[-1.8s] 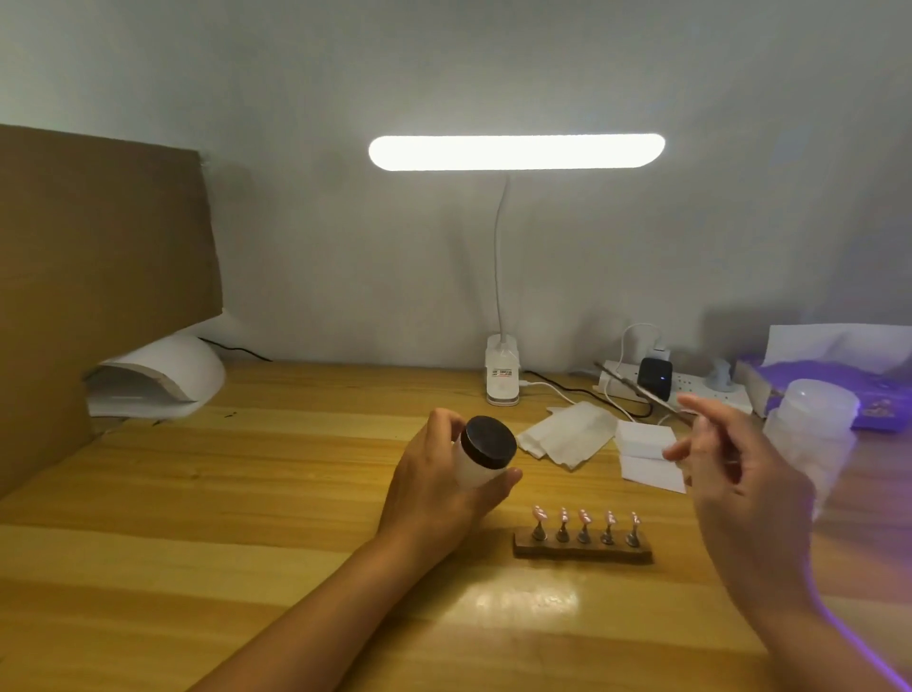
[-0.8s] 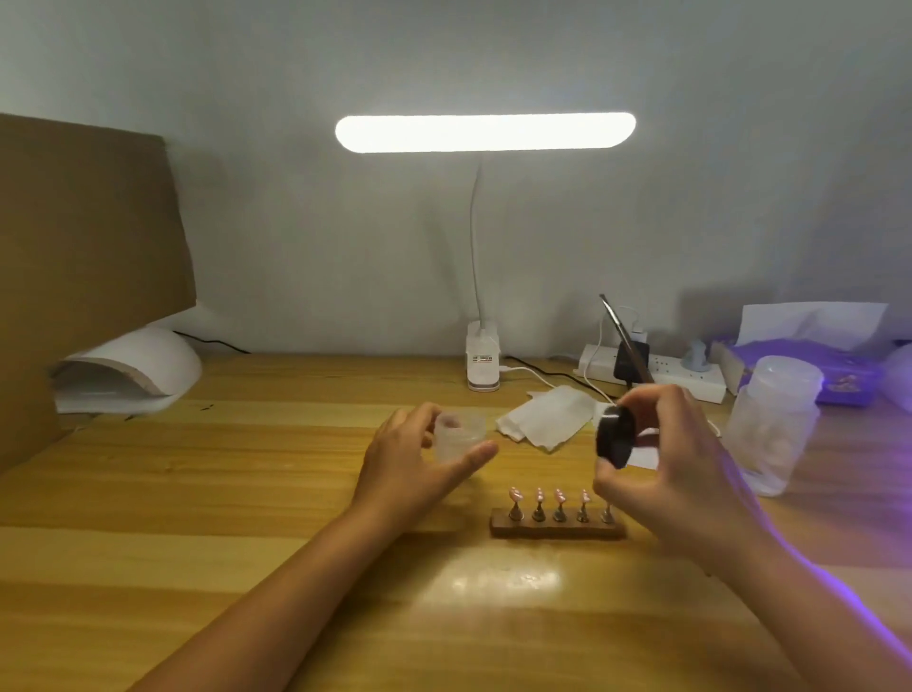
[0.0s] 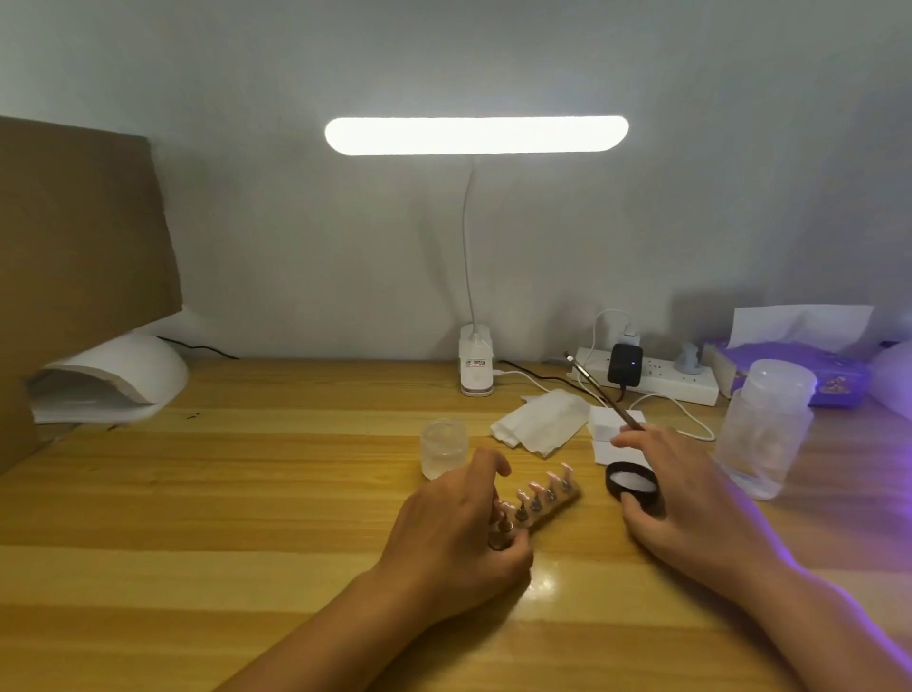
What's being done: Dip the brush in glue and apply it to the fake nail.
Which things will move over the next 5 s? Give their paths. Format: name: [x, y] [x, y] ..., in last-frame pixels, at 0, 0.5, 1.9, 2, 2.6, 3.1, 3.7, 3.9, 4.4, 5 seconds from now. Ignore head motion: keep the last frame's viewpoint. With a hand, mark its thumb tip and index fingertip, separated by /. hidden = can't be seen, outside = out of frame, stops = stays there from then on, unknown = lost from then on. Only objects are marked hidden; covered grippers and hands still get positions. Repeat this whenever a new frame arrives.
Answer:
small translucent glue jar: [443, 449] [443, 449] [443, 449] [443, 449] [443, 449] [442, 446] [472, 444] [487, 452] [487, 454] [438, 441]
black jar lid: [631, 482] [604, 499] stops
thin brown nail brush: [628, 418] [629, 411] [596, 412] [598, 413] [612, 426] [631, 432] [596, 451] [564, 469] [556, 470] [610, 485]
wooden fake nail stand: [536, 512] [570, 515] [535, 503] [535, 503] [533, 496] stops
pink fake nail on peg: [567, 474] [543, 459] [491, 483] [492, 483] [490, 476] stops
pink fake nail on peg: [551, 481] [553, 470] [514, 482] [515, 481] [510, 474] stops
left hand: [540, 527]/[521, 466] [546, 515]/[526, 498] [508, 508]/[503, 462] [507, 508]/[501, 467] [508, 493]/[500, 453] [461, 450]/[434, 412] [503, 469]/[462, 420] [512, 479]/[471, 425] [517, 479]/[472, 426] [457, 458]/[437, 402]
right hand: [619, 500]/[608, 441] [630, 487]/[607, 444] [571, 499]/[582, 455] [570, 498]/[579, 454] [593, 444]/[589, 403] [646, 396]/[658, 423] [588, 425]/[586, 439] [545, 467]/[549, 461] [533, 471]/[536, 454] [556, 464]/[552, 465]

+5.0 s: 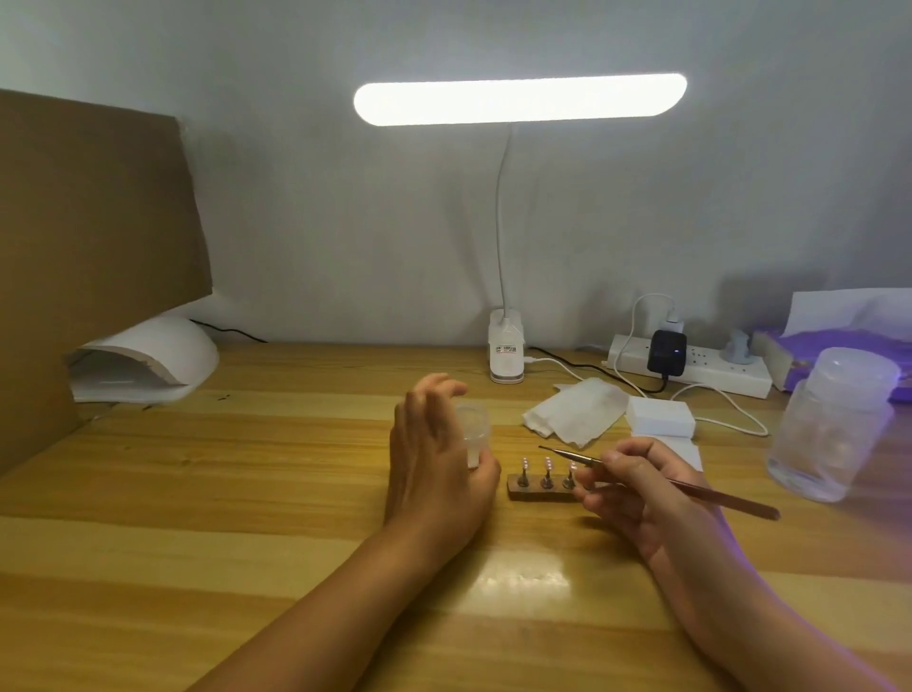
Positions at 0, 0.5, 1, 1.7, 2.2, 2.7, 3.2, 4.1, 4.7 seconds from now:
thin brown nail brush: [660, 482] [662, 478] [696, 503] [684, 501] [679, 505] [685, 509] [679, 497] [671, 495] [691, 488]
pink fake nail on peg: [524, 465] [526, 467] [558, 484] [555, 502] [557, 503] [562, 503] [560, 500] stops
left hand: [489, 447]/[469, 388] [537, 477]/[528, 470] [552, 493]/[554, 488] [555, 513]/[558, 507] [557, 515]/[559, 506] [564, 515]/[564, 507] [560, 512]/[565, 504] stops
right hand: [599, 457]/[593, 458] [608, 447]/[582, 456] [594, 463]/[610, 485] [584, 471]/[603, 493] [579, 479]/[603, 496] [579, 493]/[604, 506] [583, 489]/[609, 504] [581, 490]/[603, 504] [592, 458]/[594, 481]

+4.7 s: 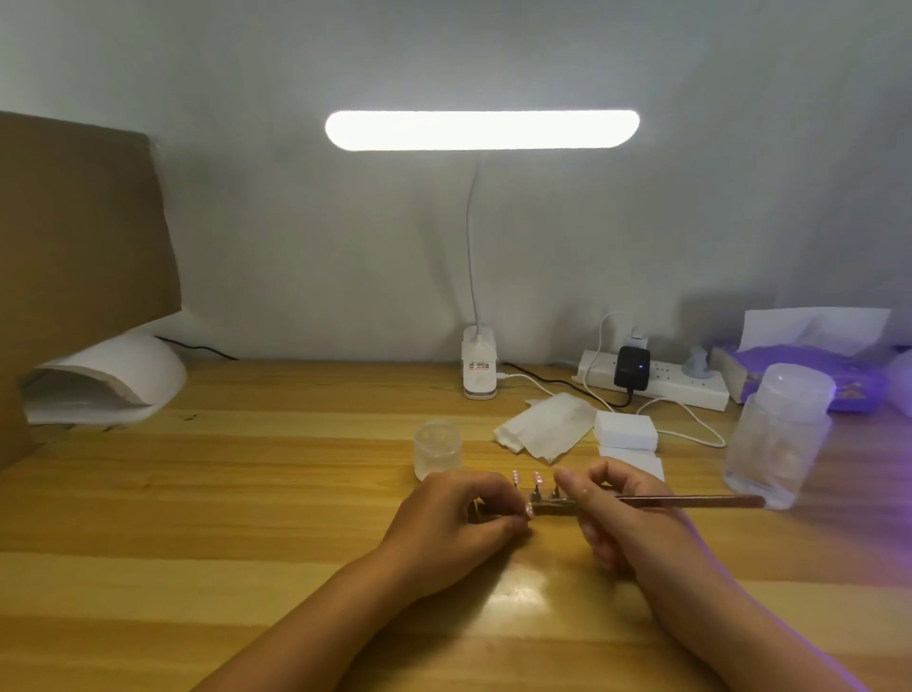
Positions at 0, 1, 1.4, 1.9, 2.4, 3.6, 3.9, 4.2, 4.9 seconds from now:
thin brown nail brush: [648, 501] [643, 517] [654, 516] [653, 521] stops
right hand: [555, 473]/[559, 496] [556, 496]/[579, 511] [563, 492]/[583, 508] [561, 496]/[582, 512] [557, 496]/[577, 514] [559, 495]/[579, 517] [562, 490]/[582, 517] stops

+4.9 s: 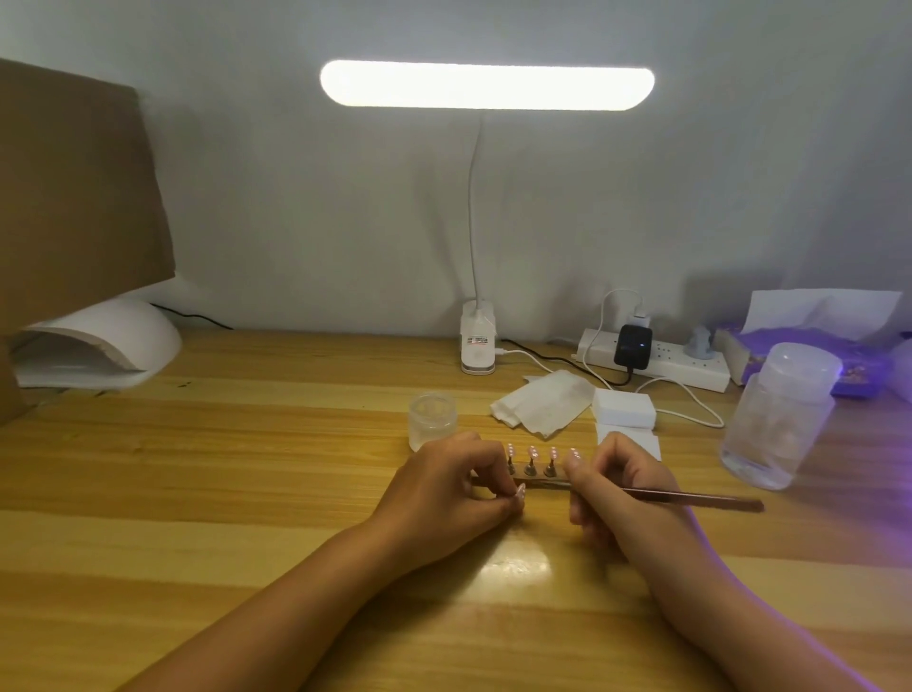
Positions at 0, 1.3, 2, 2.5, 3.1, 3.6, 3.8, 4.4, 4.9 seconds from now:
thin brown nail brush: [641, 494] [640, 497] [641, 495] [650, 492] [643, 495] [664, 487] [659, 489] [668, 496] [661, 500]
pink fake nail on peg: [520, 491] [524, 493] [529, 484] [530, 484] [524, 492] [483, 439] [487, 447] stops
left hand: [523, 503]/[512, 498] [526, 504]/[526, 492] [522, 492]/[534, 485] [527, 495]/[533, 488] [523, 502]/[514, 497] [496, 451]/[488, 435] [499, 459]/[490, 449] [499, 448]/[477, 414] [513, 465]/[509, 454]
right hand: [559, 462]/[579, 487] [553, 463]/[577, 491] [558, 467]/[577, 493] [561, 456]/[582, 485] [557, 464]/[579, 491] [582, 436]/[586, 473] [579, 436]/[579, 474] [589, 436]/[583, 450] [582, 439]/[579, 445]

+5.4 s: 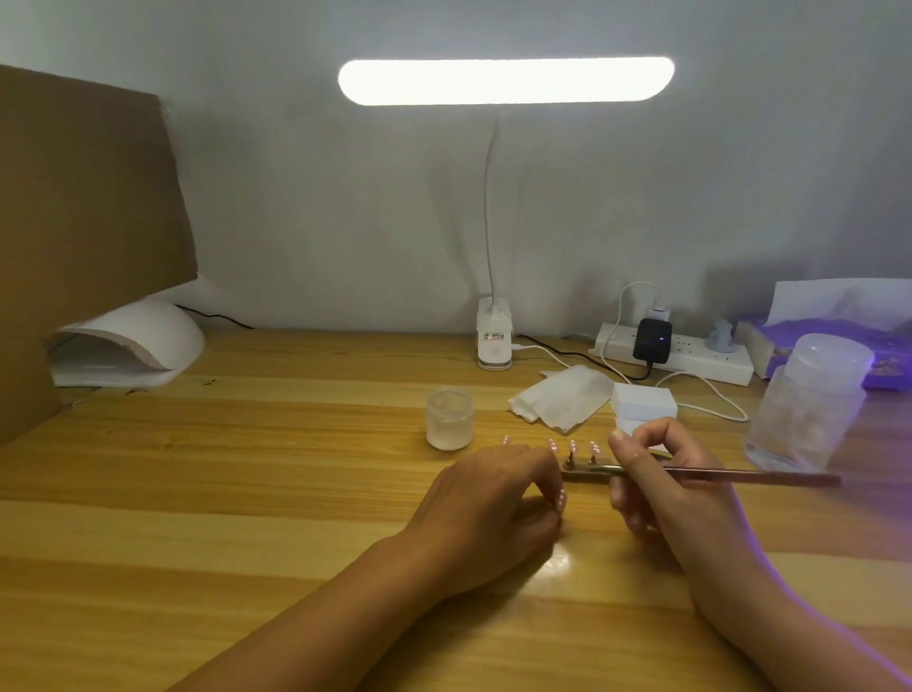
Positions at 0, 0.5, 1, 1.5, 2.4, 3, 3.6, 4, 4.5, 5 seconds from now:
thin brown nail brush: [700, 474] [686, 483] [689, 482] [696, 480] [686, 500] [698, 488] [683, 496] [672, 490] [678, 506] [683, 494]
right hand: [608, 434]/[623, 458] [588, 470]/[613, 488] [591, 467]/[615, 487] [591, 462]/[621, 483] [581, 477]/[604, 491] [586, 474]/[611, 491] [582, 462]/[606, 487] [583, 480]/[609, 498] [570, 475]/[595, 494] [579, 459]/[602, 484]

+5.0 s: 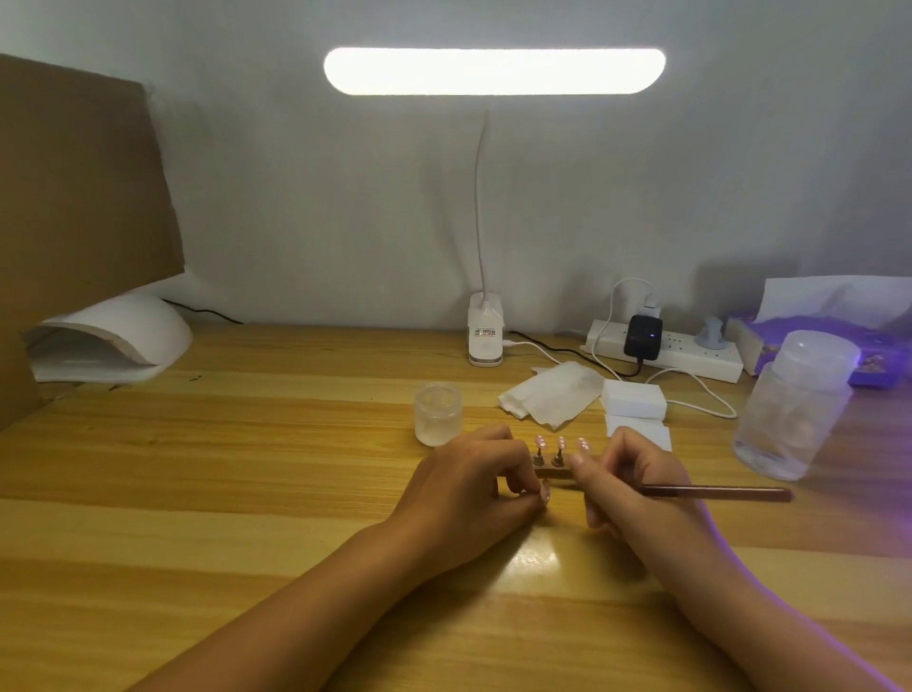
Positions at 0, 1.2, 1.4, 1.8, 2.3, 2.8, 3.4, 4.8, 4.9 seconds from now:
thin brown nail brush: [670, 491] [685, 480] [687, 480] [685, 488] [671, 478] [675, 489] [666, 480] stops
pink fake nail on peg: [544, 494] [547, 490] [545, 490] [548, 490] [553, 490] [554, 491] [552, 489] [514, 418] [515, 427]
left hand: [548, 496]/[535, 496] [549, 497]/[568, 482] [547, 499]/[569, 477] [547, 503]/[555, 493] [553, 500]/[559, 490] [552, 500]/[556, 492] [550, 501]/[556, 494] [516, 432]/[516, 424] [518, 435]/[518, 430]
right hand: [567, 456]/[590, 481] [584, 464]/[602, 482] [583, 448]/[604, 474] [575, 464]/[597, 482] [569, 486]/[601, 493] [570, 488]/[596, 492] [569, 489]/[593, 489] [570, 466]/[594, 479] [568, 465]/[592, 481]

